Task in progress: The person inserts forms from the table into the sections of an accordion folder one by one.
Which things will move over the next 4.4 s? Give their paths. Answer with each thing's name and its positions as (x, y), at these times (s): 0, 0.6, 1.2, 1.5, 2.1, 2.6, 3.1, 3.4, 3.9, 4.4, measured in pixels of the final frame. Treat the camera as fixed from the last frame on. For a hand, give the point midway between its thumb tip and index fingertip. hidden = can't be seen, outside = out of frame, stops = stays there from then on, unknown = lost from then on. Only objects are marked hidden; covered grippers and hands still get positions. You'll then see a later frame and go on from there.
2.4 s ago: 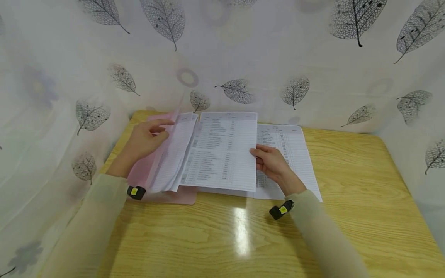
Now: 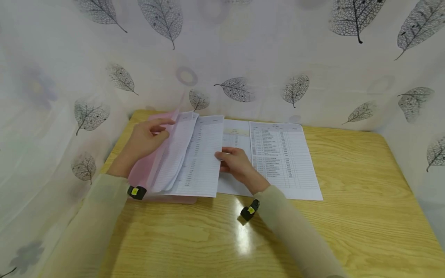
black-and-white printed form: (195, 155) (193, 155) (192, 155) (192, 156) (188, 158) (186, 160) (186, 160) (186, 160) (187, 160) hidden
right hand: (216, 152) (206, 152) (205, 151) (205, 153) (194, 154) (190, 154) (190, 154) (190, 154) (192, 153) (216, 146)

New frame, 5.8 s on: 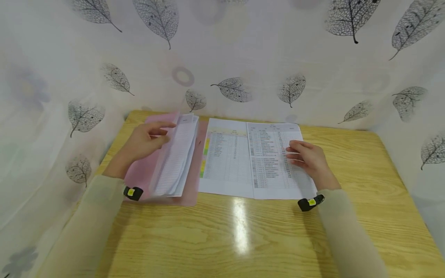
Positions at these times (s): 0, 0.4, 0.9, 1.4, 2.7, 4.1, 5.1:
black-and-white printed form: (280, 158) (280, 158) (280, 158) (280, 158) (282, 159) (253, 153) (227, 153)
right hand: (290, 143) (301, 147) (309, 151) (308, 155) (307, 152) (277, 151) (253, 150)

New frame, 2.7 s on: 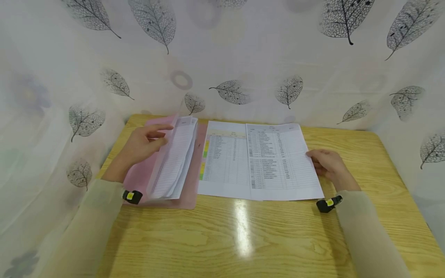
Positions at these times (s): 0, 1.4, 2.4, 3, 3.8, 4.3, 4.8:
black-and-white printed form: (280, 160) (251, 155) (226, 155) (228, 155) (225, 157) stops
right hand: (306, 153) (276, 152) (252, 152) stops

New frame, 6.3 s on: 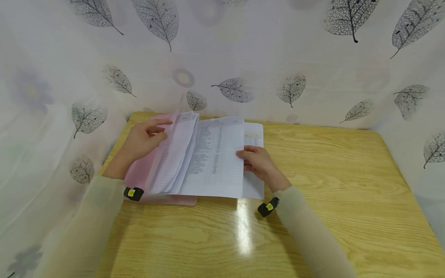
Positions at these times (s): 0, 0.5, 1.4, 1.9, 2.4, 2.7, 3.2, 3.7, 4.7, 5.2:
black-and-white printed form: (211, 156) (208, 156) (200, 158) (196, 159) (196, 159) (193, 160) (192, 159) (189, 160) (187, 164) hidden
right hand: (237, 151) (235, 150) (223, 151) (211, 153) (212, 153) (206, 153) (198, 153) (195, 153) (193, 159) (213, 153)

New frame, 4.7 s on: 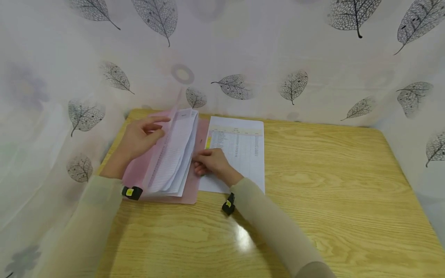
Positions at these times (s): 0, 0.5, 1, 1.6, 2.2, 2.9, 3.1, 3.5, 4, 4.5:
right hand: (193, 158) (213, 151) (241, 144) (265, 142) (266, 147) (259, 146) (257, 145) (260, 142) (263, 141) (269, 139)

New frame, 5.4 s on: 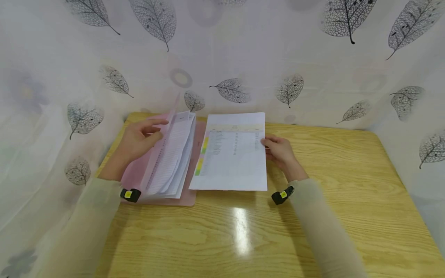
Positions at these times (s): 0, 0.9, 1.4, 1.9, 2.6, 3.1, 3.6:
form with yellow and green highlights: (232, 151) (216, 155) (206, 157) (208, 156) (205, 158) (199, 159) (194, 161)
right hand: (261, 138) (244, 141) (234, 141) (236, 140) (232, 143) (219, 144) (211, 148)

